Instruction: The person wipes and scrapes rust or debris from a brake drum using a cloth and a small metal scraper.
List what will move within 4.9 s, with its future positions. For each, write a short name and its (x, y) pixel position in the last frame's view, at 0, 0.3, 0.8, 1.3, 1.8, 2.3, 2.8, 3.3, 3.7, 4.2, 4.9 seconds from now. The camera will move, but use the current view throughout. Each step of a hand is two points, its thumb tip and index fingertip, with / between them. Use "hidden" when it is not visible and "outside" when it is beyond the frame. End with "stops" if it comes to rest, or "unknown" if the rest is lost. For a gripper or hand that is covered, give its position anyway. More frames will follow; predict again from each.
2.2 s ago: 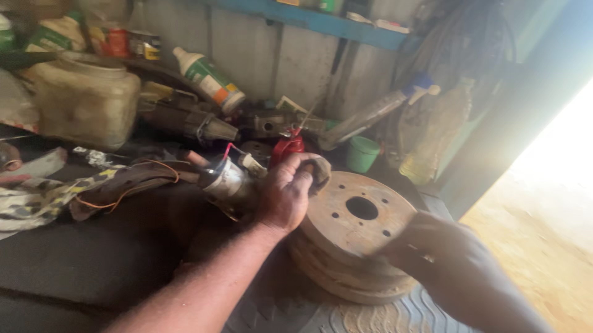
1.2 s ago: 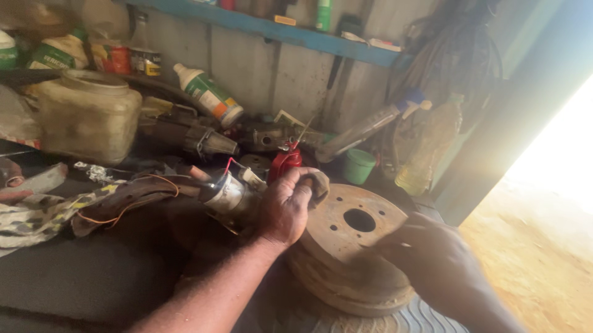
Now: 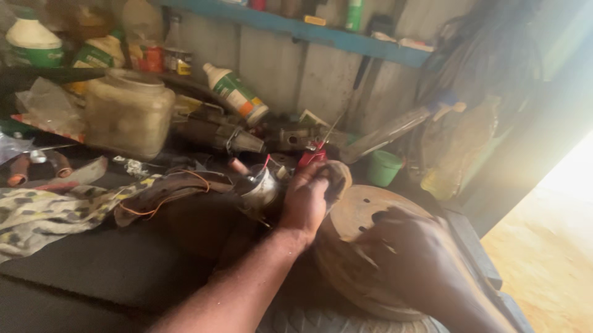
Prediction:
dirty brown cloth: (338, 179) (339, 170) (329, 170) (331, 167) (328, 173) hidden hidden hidden (322, 288) (323, 287) (325, 291)
small metal scraper: (357, 241) (361, 232) (342, 213) (346, 214) (346, 209) (346, 205) (346, 206) (366, 224) (426, 275) (425, 269) (423, 279)
silver starter motor with red wire: (260, 192) (263, 185) (256, 191) (260, 186) (252, 196) (250, 213) stops
left hand: (328, 175)/(340, 166) (325, 173)/(335, 164) (315, 166)/(323, 154) (313, 165)/(322, 151) (311, 163)/(319, 154) (351, 272)/(341, 264) (361, 280)/(340, 195) (354, 282)/(322, 188) (353, 287)/(321, 192) (351, 286)/(328, 195) (357, 290)/(330, 194)
right hand: (374, 253)/(368, 240) (370, 240)/(363, 234) (351, 218)/(350, 214) (355, 215)/(354, 211) (358, 208)/(356, 207) (361, 205)/(359, 203) (361, 206)/(359, 206) (388, 230)/(377, 224) (445, 271)/(439, 265) (434, 274)/(431, 271) (443, 273)/(432, 272)

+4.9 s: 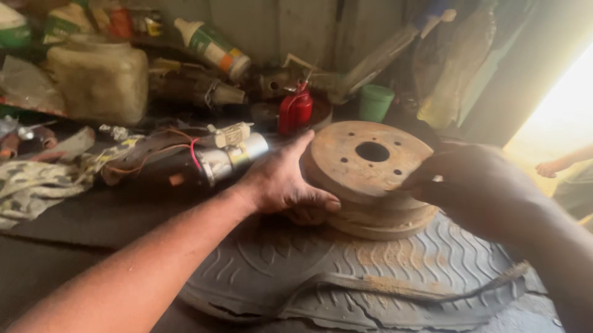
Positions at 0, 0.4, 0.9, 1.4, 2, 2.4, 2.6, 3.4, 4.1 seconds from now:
dirty brown cloth: (306, 215) (302, 214) (296, 213) (299, 208) (292, 188) (336, 169) (335, 173) hidden hidden
small metal scraper: (397, 191) (401, 178) (419, 184) (405, 174) (417, 169) (419, 177) (401, 161) (400, 163) (386, 156)
left hand: (332, 207)/(305, 127) (329, 208)/(306, 128) (325, 207)/(303, 129) (329, 201)/(306, 123) (328, 176)/(309, 125) (367, 153)/(354, 147) (365, 151)/(362, 149) (366, 153)/(367, 152) (363, 153)/(368, 152)
right hand: (415, 182)/(406, 184) (411, 179)/(410, 172) (427, 181)/(421, 178) (426, 168)/(421, 169) (431, 167)/(428, 164) (438, 176)/(432, 170) (413, 157)/(411, 154) (415, 159)/(406, 159) (406, 157)/(399, 158)

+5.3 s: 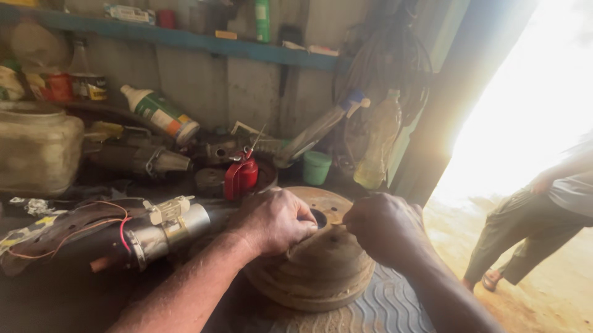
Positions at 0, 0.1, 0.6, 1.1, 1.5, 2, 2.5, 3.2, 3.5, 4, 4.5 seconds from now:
small metal scraper: (339, 225) (344, 228) (348, 224) (341, 214) (339, 218) (345, 225) (359, 225) (339, 207) (365, 212) (372, 216) (366, 224)
right hand: (359, 225)/(351, 226) (365, 229)/(353, 227) (364, 225)/(359, 228) (361, 222)/(353, 221) (359, 220)/(350, 216) (356, 220)/(359, 221) (374, 224)/(368, 222) (359, 209)/(354, 207) (374, 218)/(374, 207) (388, 222)/(381, 214) (378, 224)/(376, 224)

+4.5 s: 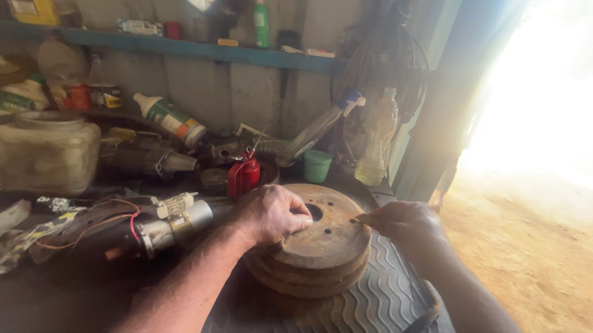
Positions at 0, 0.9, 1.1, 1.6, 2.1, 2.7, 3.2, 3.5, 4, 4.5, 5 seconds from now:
small metal scraper: (358, 219) (363, 231) (360, 234) (360, 233) (358, 226) (356, 230) (349, 227) (350, 226) (341, 223) (336, 220) (336, 214)
right hand: (369, 219)/(368, 220) (363, 233)/(370, 236) (361, 234)/(364, 235) (376, 237)/(369, 231) (375, 232)/(363, 224) (365, 230)/(356, 226) (363, 229)/(353, 227) (363, 230)/(352, 226) (353, 225)/(349, 220) (352, 222)/(347, 218) (348, 216)/(345, 213)

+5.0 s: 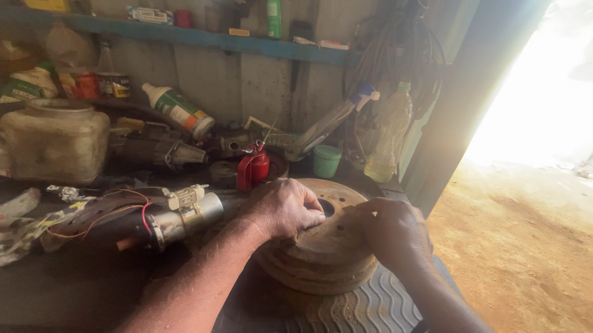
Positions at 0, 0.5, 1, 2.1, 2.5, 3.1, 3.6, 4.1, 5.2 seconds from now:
dirty brown cloth: (295, 238) (294, 238) (297, 235) (296, 237) (296, 236) (295, 237) (297, 234) (299, 234) (270, 227)
small metal scraper: (348, 211) (359, 219) (355, 226) (347, 230) (348, 228) (346, 234) (347, 232) (347, 235) (385, 214)
left hand: (319, 219)/(319, 214) (318, 219)/(318, 213) (315, 214)/(318, 208) (315, 216)/(316, 211) (314, 214)/(315, 210) (313, 215)/(316, 210) (314, 216)/(316, 211) (315, 216)/(316, 211) (276, 223)/(258, 199)
right hand: (361, 213)/(357, 210) (371, 230)/(359, 226) (370, 230)/(362, 229) (367, 237)/(356, 232) (353, 234)/(353, 231) (351, 239)/(351, 234) (358, 241)/(351, 236) (354, 242)/(352, 236) (394, 219)/(392, 217)

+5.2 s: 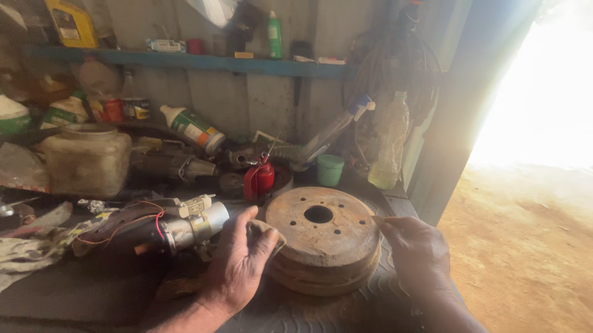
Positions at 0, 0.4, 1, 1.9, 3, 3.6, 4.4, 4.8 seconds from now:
dirty brown cloth: (267, 235) (319, 161) (291, 196) (275, 206) (274, 251) (290, 174) (268, 199) (270, 199)
small metal scraper: (378, 220) (381, 220) (382, 220) (380, 220) (386, 224) (383, 212) (351, 220) (345, 221)
left hand: (271, 231)/(256, 210) (318, 144)/(314, 144) (348, 221)/(357, 222) (353, 247)/(366, 238) (360, 282)/(376, 279) (310, 190)/(319, 190) (260, 203)/(266, 193) (263, 203)/(267, 193)
right hand: (386, 224)/(386, 223) (387, 224)/(386, 221) (387, 224)/(387, 221) (389, 226)/(389, 223) (393, 224)/(395, 219) (392, 224)/(402, 213) (367, 228)/(362, 221) (364, 231)/(357, 225)

